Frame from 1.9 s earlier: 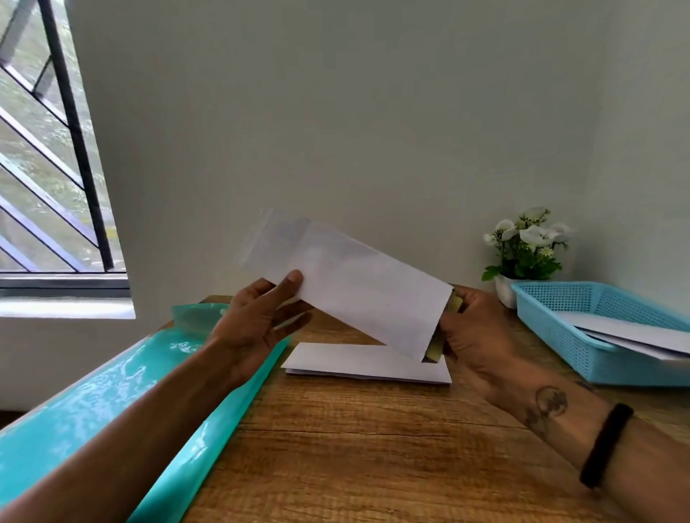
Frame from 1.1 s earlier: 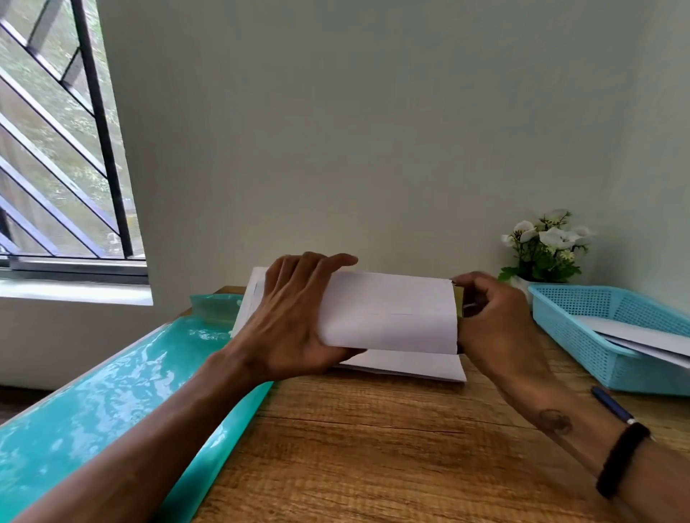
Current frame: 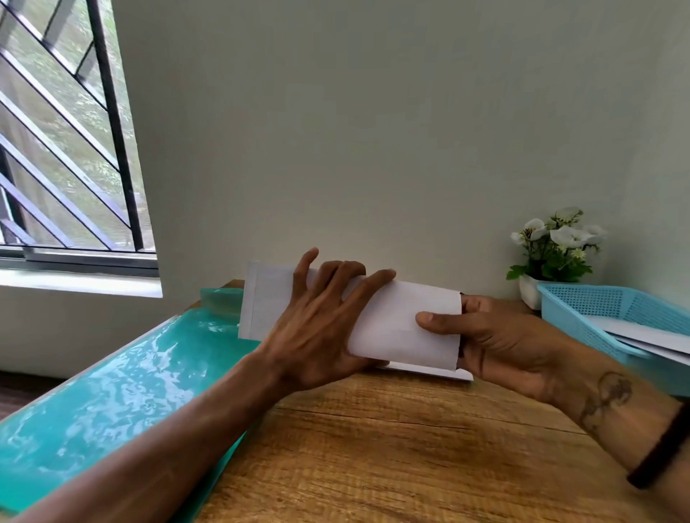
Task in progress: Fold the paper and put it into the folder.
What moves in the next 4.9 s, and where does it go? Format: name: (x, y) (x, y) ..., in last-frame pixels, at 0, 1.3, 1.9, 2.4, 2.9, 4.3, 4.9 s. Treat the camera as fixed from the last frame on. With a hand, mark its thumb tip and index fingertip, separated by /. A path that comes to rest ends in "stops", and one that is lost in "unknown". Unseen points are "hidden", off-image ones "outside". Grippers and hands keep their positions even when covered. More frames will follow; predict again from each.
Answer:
white envelope: (356, 316) (282, 248) (271, 254) (285, 263) (331, 284) (405, 318) (410, 454)
folded white paper: (415, 369) (425, 310) (468, 243) (448, 272) (453, 296) hidden hidden
yellow and black printed leaflet: hidden (329, 252) (355, 239) (365, 233) hidden (468, 268) hidden
left hand: (388, 358)/(381, 271) (285, 279)/(244, 220) (262, 285)/(252, 226) (277, 294)/(271, 233) (312, 314)/(325, 246) (413, 330)/(379, 265) (401, 328)/(399, 324)
right hand: (425, 321)/(407, 305) (453, 314)/(453, 301) (493, 279)/(498, 260) (478, 296)/(481, 278) (440, 296)/(443, 274) (459, 290)/(482, 267) (423, 337)/(420, 327)

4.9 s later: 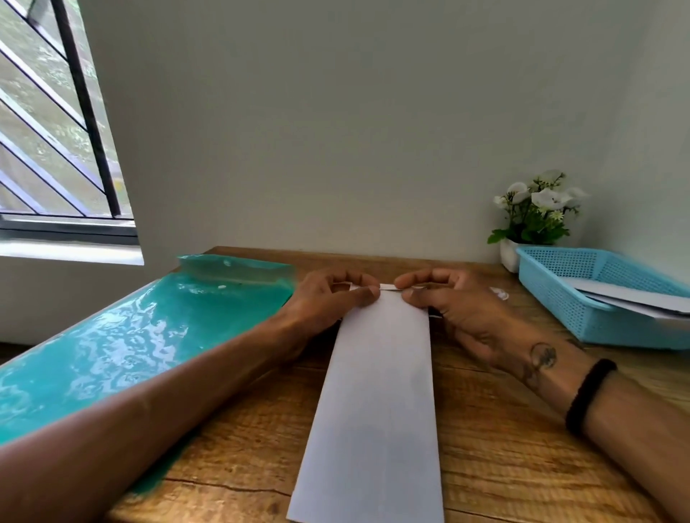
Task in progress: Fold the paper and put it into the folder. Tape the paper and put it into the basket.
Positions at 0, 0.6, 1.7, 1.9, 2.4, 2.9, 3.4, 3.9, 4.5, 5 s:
white envelope: (377, 394) (387, 388) (387, 352) (385, 347) (395, 345) stops
small roll of patterned tape: (499, 294) (499, 294) (499, 294) (499, 294) (490, 297) (408, 297) (409, 289) (407, 285) (394, 278) (493, 341)
pink stamp-like piece of tape: hidden hidden hidden hidden hidden hidden hidden hidden (413, 281) (471, 255)
left hand: (379, 287)/(378, 283) (392, 293)/(386, 280) (368, 297)/(372, 284) (394, 317)/(379, 282) (414, 348)/(423, 316) (398, 284)/(406, 272) (389, 285)/(402, 278) (387, 284)/(399, 275) (376, 270)/(385, 277) (487, 326)/(478, 324)
right hand: (401, 296)/(398, 287) (420, 286)/(427, 266) (356, 306)/(366, 280) (365, 309)/(370, 280) (477, 305)/(482, 279) (399, 327)/(403, 246) (403, 318)/(415, 255) (425, 283)/(434, 238) (430, 274)/(441, 230) (481, 248)/(491, 228)

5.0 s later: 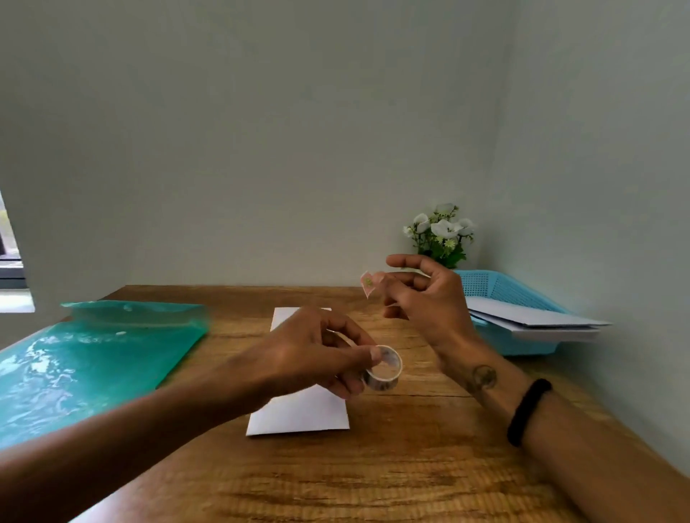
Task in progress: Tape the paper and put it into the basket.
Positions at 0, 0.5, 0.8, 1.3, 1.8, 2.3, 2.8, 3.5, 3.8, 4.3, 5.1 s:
white envelope: (301, 390) (301, 390) (301, 369) (307, 359) (268, 266) (248, 230) (262, 230) (230, 249) (232, 247) (234, 244) (250, 252)
small roll of patterned tape: (381, 367) (417, 380) stops
pink stamp-like piece of tape: (372, 284) (364, 284) (311, 352) (325, 356) (324, 283) (302, 303) (306, 307) (312, 311) (311, 313) (311, 318) (303, 329)
left hand: (379, 352)/(376, 350) (352, 345)/(304, 306) (337, 419)/(279, 319) (295, 340)/(276, 338) (267, 301)/(275, 295) (257, 285)/(256, 253) (287, 309)/(264, 266) (282, 313)/(273, 291) (282, 313)/(271, 289) (301, 318)/(286, 288) (293, 327)/(280, 292)
right hand: (379, 277)/(389, 258) (361, 283)/(377, 265) (315, 338)/(331, 315) (323, 347)/(336, 317) (331, 283)/(351, 264) (314, 307)/(332, 292) (307, 315)/(336, 301) (311, 315)/(339, 304) (309, 313)/(338, 302) (309, 319)/(336, 305) (308, 321)/(335, 299)

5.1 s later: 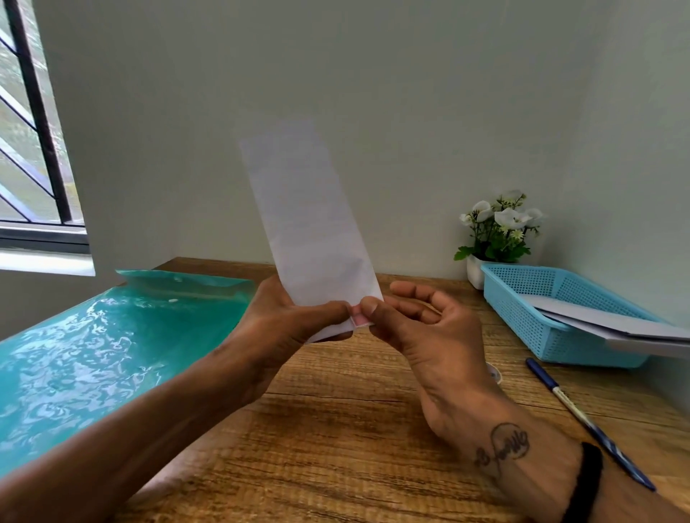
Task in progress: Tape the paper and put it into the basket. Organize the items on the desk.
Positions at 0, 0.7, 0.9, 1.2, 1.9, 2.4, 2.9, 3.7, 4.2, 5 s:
white envelope: (309, 229) (328, 217) (302, 245) (289, 240) (429, 245) (662, 203) (685, 324) (600, 310) stops
small roll of patterned tape: (493, 375) (493, 375) (493, 375) (493, 375) (493, 375) (493, 375) (493, 375) (493, 375) (484, 373) (436, 277)
pink stamp-like piece of tape: (361, 315) (360, 308) (353, 321) (327, 320) (291, 274) (621, 141) hidden hidden hidden hidden
blue pen: (585, 421) (585, 421) (585, 421) (585, 421) (585, 421) (585, 421) (585, 421) (585, 421) (547, 390) (488, 321)
left hand: (353, 311)/(337, 274) (356, 315)/(327, 270) (296, 254)/(286, 239) (267, 225)/(274, 220) (424, 211)/(389, 219) outside outside (634, 301)/(584, 291) (502, 380)/(484, 325) (435, 278)/(428, 260)
right hand: (367, 306)/(395, 285) (369, 314)/(391, 282) (369, 330)/(384, 283) (392, 231)/(400, 200) (536, 181)/(536, 164) outside outside outside (578, 408)/(569, 376) (454, 281)/(448, 280)

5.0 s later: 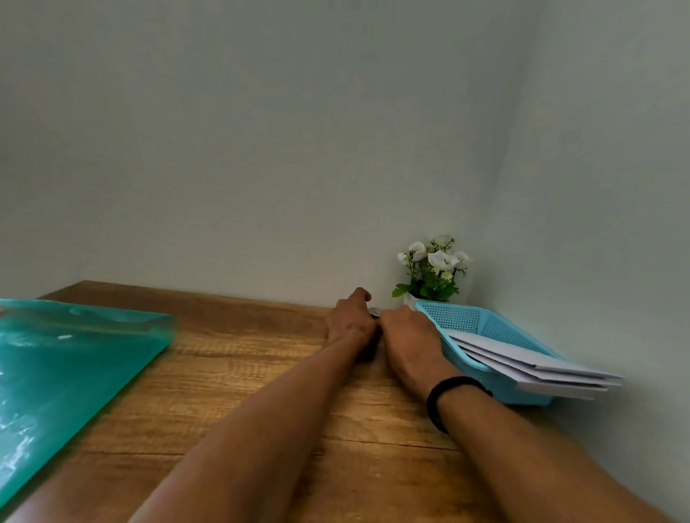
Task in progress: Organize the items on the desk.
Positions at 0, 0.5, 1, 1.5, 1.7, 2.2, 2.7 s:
blue pen: (419, 361) (399, 332) stops
teal plastic folder: (49, 377) (49, 377) (49, 377) outside outside outside outside
left hand: (373, 314)/(367, 296) (367, 383)/(367, 347) outside/(7, 351) (14, 371)/(33, 378) (16, 371)/(35, 380) (8, 370)/(7, 364) outside
right hand: (389, 320)/(384, 318) (364, 365)/(355, 359) (98, 344)/(94, 294) (78, 340)/(75, 336) (85, 339)/(67, 337) (23, 376)/(53, 349) outside

